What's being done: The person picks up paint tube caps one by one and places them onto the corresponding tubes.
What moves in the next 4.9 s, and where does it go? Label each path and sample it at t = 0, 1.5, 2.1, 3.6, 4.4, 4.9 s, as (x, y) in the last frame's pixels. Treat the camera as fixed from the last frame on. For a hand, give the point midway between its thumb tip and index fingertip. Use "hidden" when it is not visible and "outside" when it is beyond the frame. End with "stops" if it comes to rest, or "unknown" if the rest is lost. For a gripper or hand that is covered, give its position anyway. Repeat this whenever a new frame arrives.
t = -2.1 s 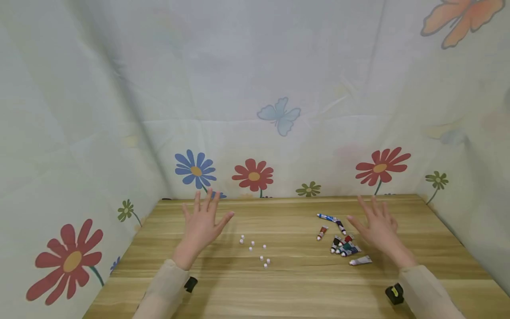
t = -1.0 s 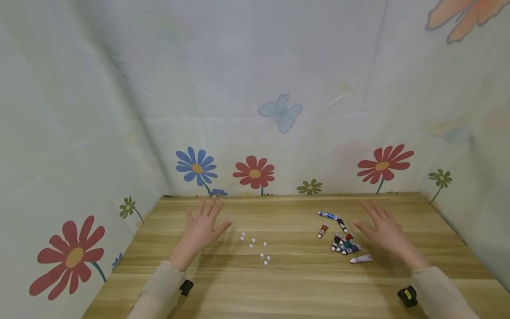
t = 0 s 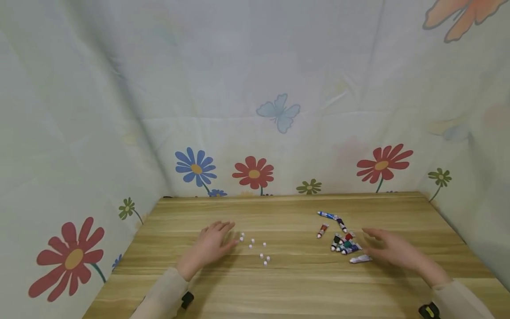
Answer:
white paint tube: (361, 259) (359, 260) (355, 261) (353, 219) (305, 206) (291, 211)
small white cap: (241, 238) (241, 240) (242, 240) (250, 212) (270, 204) (277, 208)
left hand: (232, 229) (240, 240) (240, 238) (248, 210) (265, 203) (271, 208)
right hand: (355, 238) (354, 258) (352, 259) (349, 220) (303, 207) (291, 211)

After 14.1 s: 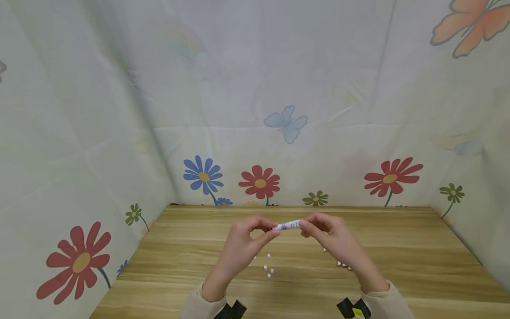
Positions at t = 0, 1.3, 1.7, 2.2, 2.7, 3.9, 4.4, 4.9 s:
white paint tube: (290, 225) (292, 229) (296, 230) (294, 231) (292, 233) (228, 206) (229, 209) (230, 221)
small white cap: (277, 228) (280, 230) (285, 233) (286, 238) (286, 241) (226, 216) (226, 218) (227, 227)
left hand: (274, 228) (276, 231) (279, 234) (284, 236) (283, 240) (224, 213) (223, 217) (223, 227)
right hand: (294, 224) (294, 223) (297, 222) (294, 221) (292, 221) (356, 238) (359, 259) (358, 269)

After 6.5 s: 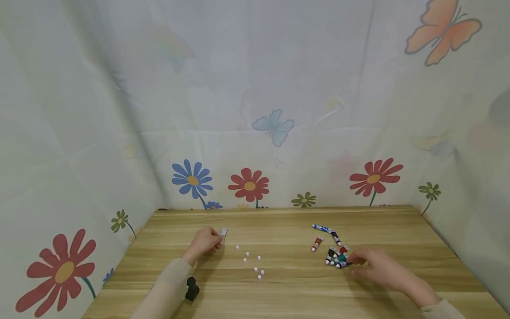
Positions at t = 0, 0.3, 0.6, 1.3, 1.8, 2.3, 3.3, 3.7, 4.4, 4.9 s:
dark blue paint tube: (343, 264) (343, 264) (343, 264) (343, 264) (343, 264) (343, 268) (348, 274) (346, 275) (346, 273) (348, 250)
small white cap: (237, 247) (237, 247) (237, 247) (237, 247) (237, 247) (237, 247) (237, 247) (238, 249) (238, 247) (233, 237)
left hand: (217, 238) (217, 239) (213, 245) (207, 259) (208, 261) (214, 258) (233, 246) (235, 248) (233, 245) (230, 235)
right hand: (342, 265) (342, 266) (341, 264) (336, 262) (336, 264) (337, 267) (341, 272) (340, 272) (339, 272) (340, 249)

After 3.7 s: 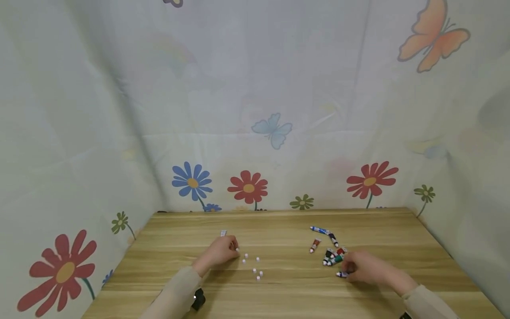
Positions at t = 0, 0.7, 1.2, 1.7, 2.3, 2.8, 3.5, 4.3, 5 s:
dark blue paint tube: (343, 275) (343, 273) (345, 250) (338, 241) (313, 242) (299, 245) (292, 248) stops
small white cap: (237, 250) (237, 248) (232, 238) (240, 229) (251, 224) (264, 228) (279, 243) (281, 247) (279, 249)
left hand: (234, 249) (233, 247) (230, 236) (238, 228) (249, 223) (262, 227) (276, 242) (279, 246) (278, 249)
right hand: (338, 273) (337, 272) (337, 250) (326, 239) (306, 243) (292, 246) (285, 250) stops

